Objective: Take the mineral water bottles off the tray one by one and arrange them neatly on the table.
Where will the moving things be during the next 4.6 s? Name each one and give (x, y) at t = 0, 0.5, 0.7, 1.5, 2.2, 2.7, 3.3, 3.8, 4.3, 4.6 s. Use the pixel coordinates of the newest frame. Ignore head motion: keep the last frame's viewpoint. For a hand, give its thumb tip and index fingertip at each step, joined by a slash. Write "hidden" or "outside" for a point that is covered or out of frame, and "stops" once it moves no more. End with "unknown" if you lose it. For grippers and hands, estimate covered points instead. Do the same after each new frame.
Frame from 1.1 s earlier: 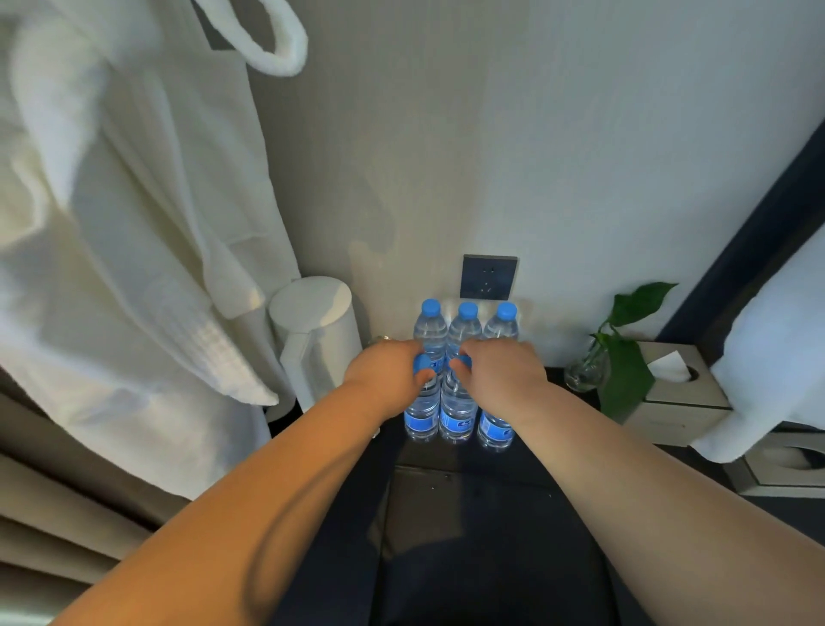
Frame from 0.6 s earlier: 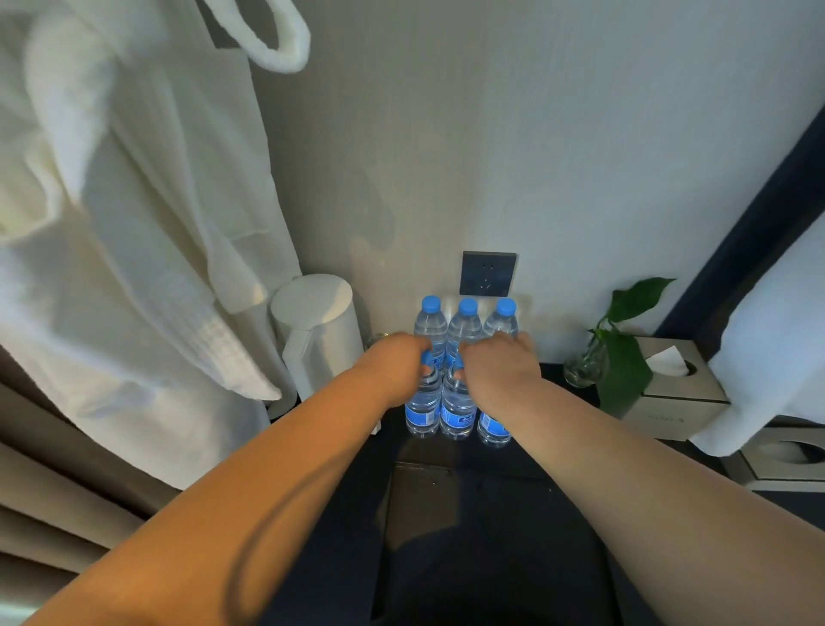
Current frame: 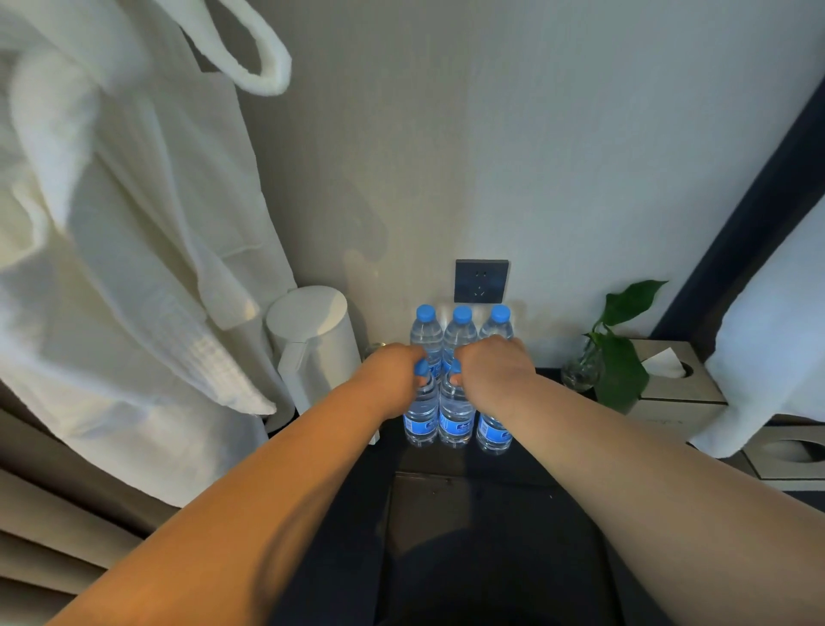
water bottle with blue cap: (420, 410) (421, 409) (422, 409) (420, 406) (418, 406) (419, 405) (420, 390) stops
water bottle with blue cap: (455, 412) (456, 410) (457, 411) (456, 409) (454, 407) (455, 406) (456, 391) stops
left hand: (415, 377)/(422, 362) (420, 374)/(423, 361) (421, 374)/(418, 358) (420, 371)/(422, 356) (415, 370)/(422, 356) (417, 370)/(421, 357) (420, 355)/(422, 341) (422, 348)/(422, 335) (422, 349)/(423, 335) (435, 351)/(430, 320)
right hand: (458, 370)/(467, 365) (461, 371)/(467, 367) (462, 371)/(467, 367) (461, 368)/(468, 365) (448, 372)/(457, 359) (458, 368)/(455, 359) (462, 350)/(457, 343) (464, 346)/(457, 338) (460, 346)/(457, 334) (469, 356)/(471, 329)

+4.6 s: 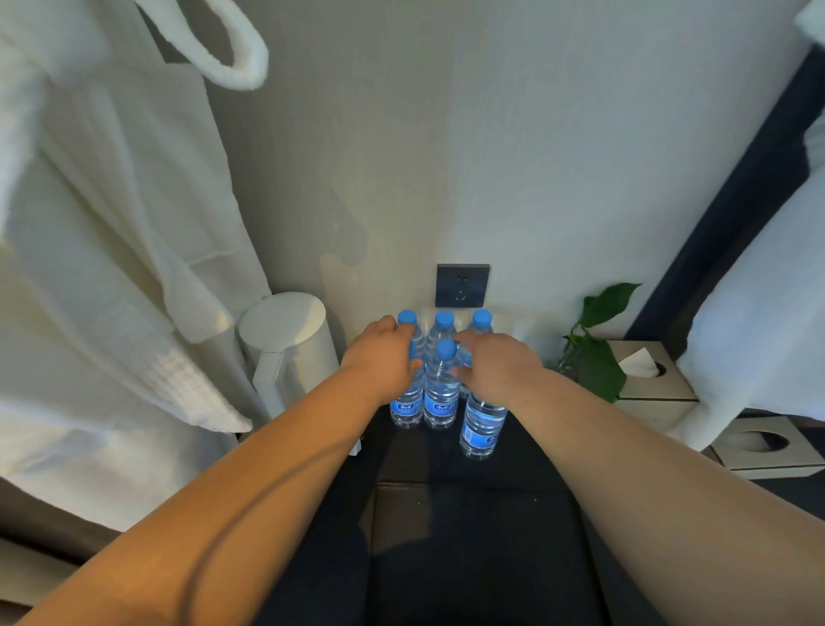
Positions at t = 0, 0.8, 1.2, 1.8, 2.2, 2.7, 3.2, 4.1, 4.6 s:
water bottle with blue cap: (483, 417) (487, 421) (487, 413) (479, 391) stops
left hand: (418, 358)/(412, 326) (451, 387)/(446, 338) (446, 389)/(441, 337) (442, 389)/(443, 339) (432, 384)/(442, 339) (434, 396)/(443, 341) (437, 396)/(442, 339) (438, 383)/(445, 340) (445, 351)/(441, 339)
right hand: (452, 362)/(454, 334) (487, 383)/(487, 372) (488, 375)/(489, 361) (482, 349)/(484, 330) (481, 354)/(484, 334) (471, 351)/(490, 333) stops

